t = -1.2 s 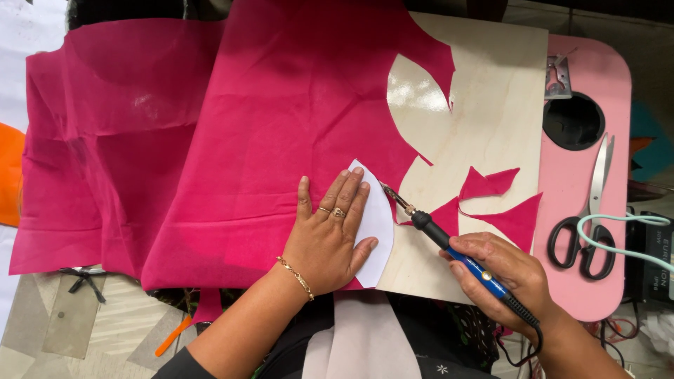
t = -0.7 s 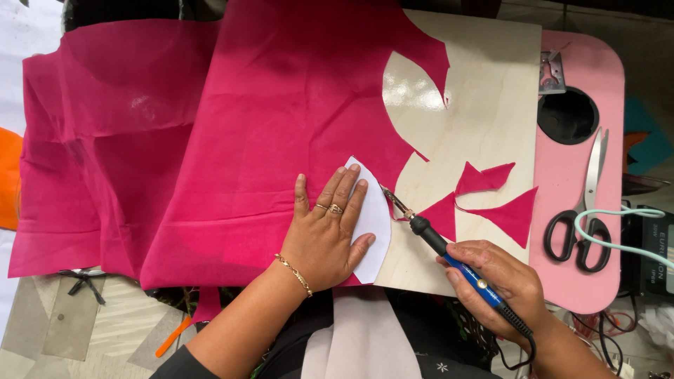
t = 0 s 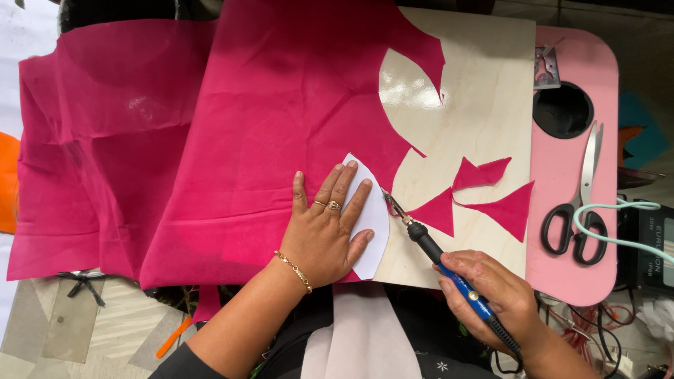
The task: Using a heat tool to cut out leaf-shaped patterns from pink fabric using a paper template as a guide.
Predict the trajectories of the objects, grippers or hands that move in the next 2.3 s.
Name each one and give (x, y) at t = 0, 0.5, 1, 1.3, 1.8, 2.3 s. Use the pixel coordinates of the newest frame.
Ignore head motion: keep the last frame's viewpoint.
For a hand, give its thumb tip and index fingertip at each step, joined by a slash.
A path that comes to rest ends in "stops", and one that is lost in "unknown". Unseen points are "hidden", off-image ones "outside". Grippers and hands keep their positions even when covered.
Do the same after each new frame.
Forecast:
blue and black soldering iron: (434, 251) (433, 264) (432, 273) (432, 280) (453, 231) (419, 126)
right hand: (442, 280)/(443, 262) (440, 294)/(442, 276) (439, 306)/(443, 286) (438, 313)/(443, 294) (451, 266)/(445, 256) (386, 171)/(404, 155)

